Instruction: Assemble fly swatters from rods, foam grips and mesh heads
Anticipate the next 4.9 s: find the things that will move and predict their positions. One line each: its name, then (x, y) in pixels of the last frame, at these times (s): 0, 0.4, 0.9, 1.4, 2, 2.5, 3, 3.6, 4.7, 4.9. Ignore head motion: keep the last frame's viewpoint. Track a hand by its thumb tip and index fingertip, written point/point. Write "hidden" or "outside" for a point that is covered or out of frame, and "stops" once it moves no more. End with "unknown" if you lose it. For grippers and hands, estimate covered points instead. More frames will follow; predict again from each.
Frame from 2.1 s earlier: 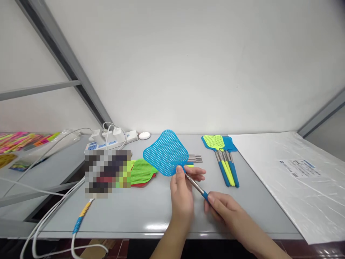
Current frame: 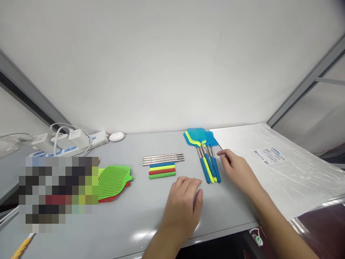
blue fly swatter: (202, 145) (205, 146) (205, 145) (207, 145) (209, 145) (209, 145) (208, 145) (205, 143) (203, 145) (203, 145)
green foam grip: (162, 175) (162, 175) (162, 175) (162, 175) (162, 175) (162, 175) (162, 175) (162, 175) (167, 184) (169, 189)
telescopic metal rod: (163, 155) (163, 155) (163, 155) (163, 155) (163, 155) (163, 155) (163, 155) (163, 155) (162, 156) (169, 148)
left hand: (199, 192)/(204, 185) (216, 187)/(212, 164) (214, 181)/(212, 162) (215, 179)/(213, 169) (214, 180)/(216, 171) (214, 178)/(215, 171) (213, 178)/(216, 176) (213, 179)/(215, 166) (156, 198)/(159, 189) (157, 198)/(158, 197)
right hand: (223, 157)/(218, 156) (218, 181)/(215, 163) (218, 181)/(212, 164) (220, 179)/(214, 165) (219, 180)/(217, 163) (221, 182)/(218, 163) (220, 179)/(217, 163) (213, 161)/(208, 153) (164, 155)/(165, 156) (176, 152)/(178, 151)

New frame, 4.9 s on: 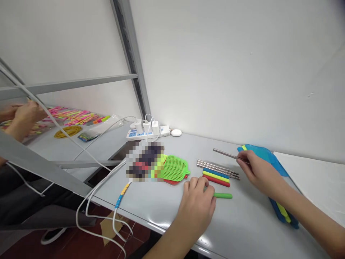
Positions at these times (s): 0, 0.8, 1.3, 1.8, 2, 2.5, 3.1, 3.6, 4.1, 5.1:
green foam grip: (221, 195) (217, 190) (224, 197) (216, 191) (219, 191) (230, 202) (222, 205) (221, 202) (219, 203) (221, 198)
telescopic metal rod: (229, 155) (253, 190) (252, 198) (248, 191) (248, 192) (252, 200) (249, 204) (240, 190) (232, 189) (235, 187)
left hand: (213, 197)/(213, 197) (205, 190)/(209, 189) (210, 196)/(215, 198) (204, 191)/(209, 194) (207, 192)/(212, 195) (222, 208)/(224, 207) (228, 218)/(223, 219) (227, 213)/(220, 215) (223, 212)/(227, 204) (216, 199)/(218, 201)
right hand: (239, 162)/(239, 161) (267, 195)/(262, 191) (257, 201)/(252, 195) (261, 195)/(259, 189) (262, 195)/(259, 189) (254, 201)/(250, 191) (251, 195)/(243, 191) (245, 177)/(236, 189) (233, 184)/(227, 197) (236, 185)/(228, 193)

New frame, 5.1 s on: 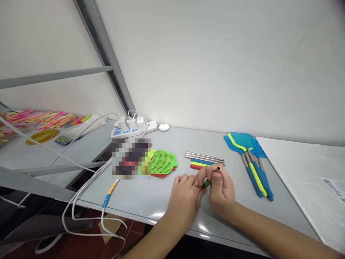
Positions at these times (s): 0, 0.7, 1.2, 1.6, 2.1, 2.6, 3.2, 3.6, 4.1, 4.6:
green foam grip: (206, 185) (206, 183) (206, 184) hidden hidden hidden outside outside outside (318, 216)
telescopic metal rod: (215, 174) (215, 172) (213, 168) (207, 175) (204, 219) (230, 237) (241, 243) (244, 213) (238, 189) (244, 186)
left hand: (202, 187)/(204, 188) (202, 187)/(204, 188) (202, 189)/(204, 188) (187, 172)/(193, 171) (186, 220)/(194, 214) (146, 222)/(155, 214) (167, 225)/(177, 213) (164, 189)/(173, 192) (192, 177)/(194, 173) (168, 175)/(173, 172)
right hand: (214, 172)/(208, 180) (216, 171)/(210, 180) (209, 172)/(203, 180) (204, 178)/(198, 179) (216, 225)/(223, 237) (292, 258)/(288, 256) (283, 258)/(265, 238) (273, 224)/(266, 213) (228, 191)/(228, 187) (224, 183)/(221, 179)

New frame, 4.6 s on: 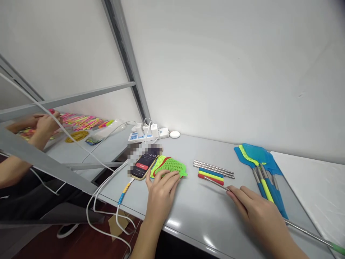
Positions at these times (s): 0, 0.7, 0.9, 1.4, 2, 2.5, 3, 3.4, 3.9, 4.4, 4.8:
green foam grip: (339, 249) outside outside outside hidden hidden hidden outside hidden outside (264, 253)
telescopic metal rod: (253, 202) (267, 209) (273, 214) (290, 229) (331, 247) outside outside outside outside (212, 226) (233, 234)
green mesh swatter head: (171, 170) (187, 173) (188, 175) (185, 179) (205, 192) (203, 207) (206, 203) (190, 184) (181, 191) (126, 183) (177, 191)
left hand: (177, 180)/(182, 178) (187, 189)/(198, 190) (191, 193)/(202, 196) (192, 203)/(203, 209) (185, 201)/(179, 191) (205, 200)/(206, 194) (212, 199)/(210, 190) (194, 203)/(204, 197) (202, 210)/(213, 209) (144, 195)/(153, 192) (199, 214)/(212, 211)
right hand: (232, 196)/(229, 191) (240, 202)/(237, 194) (244, 206)/(240, 196) (254, 217)/(248, 205) (285, 231)/(272, 216) (288, 236)/(276, 226) (283, 230)/(276, 227) (258, 228)/(248, 213) (236, 234)/(242, 255) outside (256, 255)/outside

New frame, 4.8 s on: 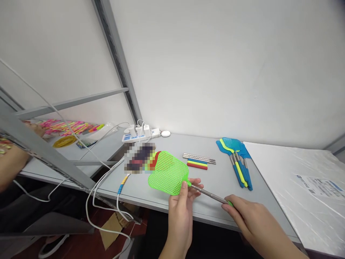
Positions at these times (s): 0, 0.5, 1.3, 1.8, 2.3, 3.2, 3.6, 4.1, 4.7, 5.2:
green foam grip: (231, 204) hidden hidden hidden hidden (327, 255) (320, 236) (313, 230) outside outside
telescopic metal rod: (209, 194) (207, 188) (202, 181) (203, 188) (191, 200) (202, 203) (198, 188) (168, 186) (198, 171) (204, 160)
green mesh swatter head: (169, 173) (178, 172) (177, 164) (167, 165) (119, 175) (115, 169) (121, 159) (51, 156) (113, 133) (125, 123)
left hand: (185, 182)/(195, 181) (195, 181)/(203, 182) (192, 172)/(197, 173) (189, 178)/(194, 178) (155, 182)/(161, 183) (151, 182)/(161, 184) (149, 176)/(161, 172) (144, 176)/(158, 182) (206, 168)/(217, 176) (218, 159)/(228, 161)
right hand: (225, 205)/(230, 214) (217, 194)/(221, 203) (208, 186)/(208, 194) (213, 193)/(216, 208) (225, 213)/(241, 232) (241, 220)/(254, 233) (244, 209)/(254, 218) (246, 211)/(255, 218) (269, 206)/(271, 207) (295, 198)/(295, 198)

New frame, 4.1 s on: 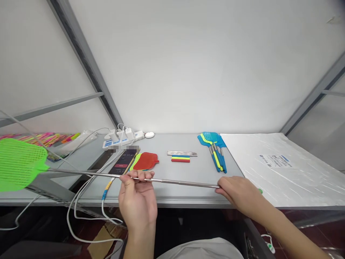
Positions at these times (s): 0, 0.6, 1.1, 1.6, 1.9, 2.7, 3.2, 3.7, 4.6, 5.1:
green foam grip: (260, 191) (280, 188) (297, 180) hidden hidden (265, 187) (247, 188) (232, 189) (203, 165) (227, 156)
telescopic metal rod: (148, 180) (176, 163) (181, 153) (169, 151) (167, 152) (189, 164) (193, 168) (193, 175) (195, 158) (223, 139)
green mesh swatter head: (19, 165) (87, 138) (98, 127) (105, 132) (101, 123) (131, 143) (136, 148) (167, 168) (175, 141) (219, 122)
left hand: (124, 173)/(137, 177) (180, 158)/(190, 164) (190, 150)/(199, 151) (189, 149)/(199, 154) (216, 161)/(228, 165) (187, 160)/(199, 162) (128, 152)/(141, 146) (179, 170)/(185, 167) (182, 144)/(188, 146) (212, 150)/(210, 158)
right hand: (217, 188)/(224, 193) (234, 181)/(236, 182) (251, 171)/(252, 171) (242, 168)/(242, 170) (227, 173)/(225, 173) (228, 178)/(228, 180) (231, 180)/(230, 184) (194, 178)/(197, 183) (204, 166)/(202, 173) (221, 142)/(224, 150)

